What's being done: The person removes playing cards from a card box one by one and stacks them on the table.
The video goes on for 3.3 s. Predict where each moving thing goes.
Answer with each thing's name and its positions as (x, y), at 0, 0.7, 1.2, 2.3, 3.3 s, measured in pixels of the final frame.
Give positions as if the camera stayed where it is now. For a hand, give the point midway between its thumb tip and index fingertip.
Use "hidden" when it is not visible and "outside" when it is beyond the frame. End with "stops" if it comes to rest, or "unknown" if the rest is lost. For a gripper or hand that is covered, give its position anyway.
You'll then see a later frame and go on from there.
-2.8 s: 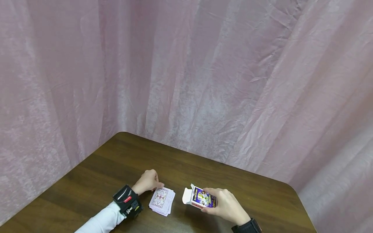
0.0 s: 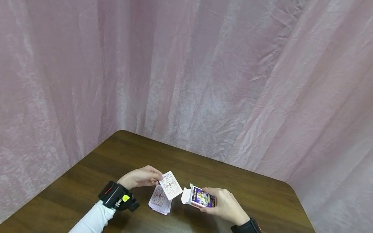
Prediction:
playing card: (170, 185) (157, 194) (157, 195) (158, 202) (158, 202)
left hand: (162, 180) (158, 181) (157, 184) (186, 196) (183, 196)

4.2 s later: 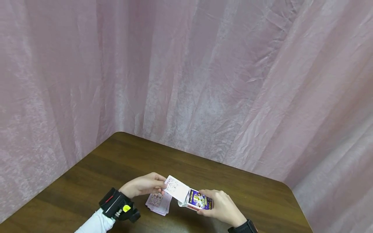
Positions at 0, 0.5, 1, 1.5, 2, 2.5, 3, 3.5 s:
playing card: (177, 188) (168, 185) (162, 189) (155, 195) (155, 198) (154, 198) hidden hidden
left hand: (166, 187) (159, 182) (156, 181) (156, 184) (154, 187) (167, 185) (184, 199) (184, 201)

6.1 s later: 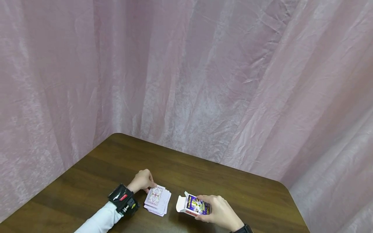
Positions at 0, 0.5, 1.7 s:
playing card: (154, 196) (158, 203) (158, 203)
left hand: (153, 186) (156, 188) (183, 201)

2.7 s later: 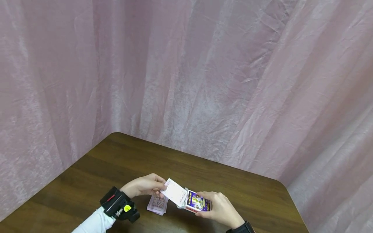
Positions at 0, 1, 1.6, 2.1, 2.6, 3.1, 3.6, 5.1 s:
playing card: (174, 192) (158, 196) (157, 198) (155, 203) stops
playing card: hidden hidden hidden hidden hidden hidden (181, 196) (162, 191)
left hand: (165, 190) (154, 186) (155, 186) (154, 185) (180, 197) (180, 200) (178, 198) (158, 182)

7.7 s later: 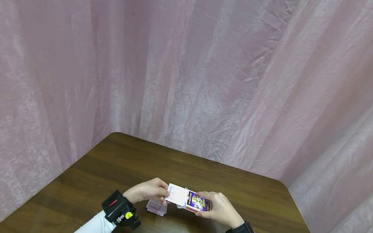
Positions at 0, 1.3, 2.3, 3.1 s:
playing card: (177, 195) (158, 200) (156, 204) (156, 204)
left hand: (168, 196) (156, 188) (173, 189) (181, 203)

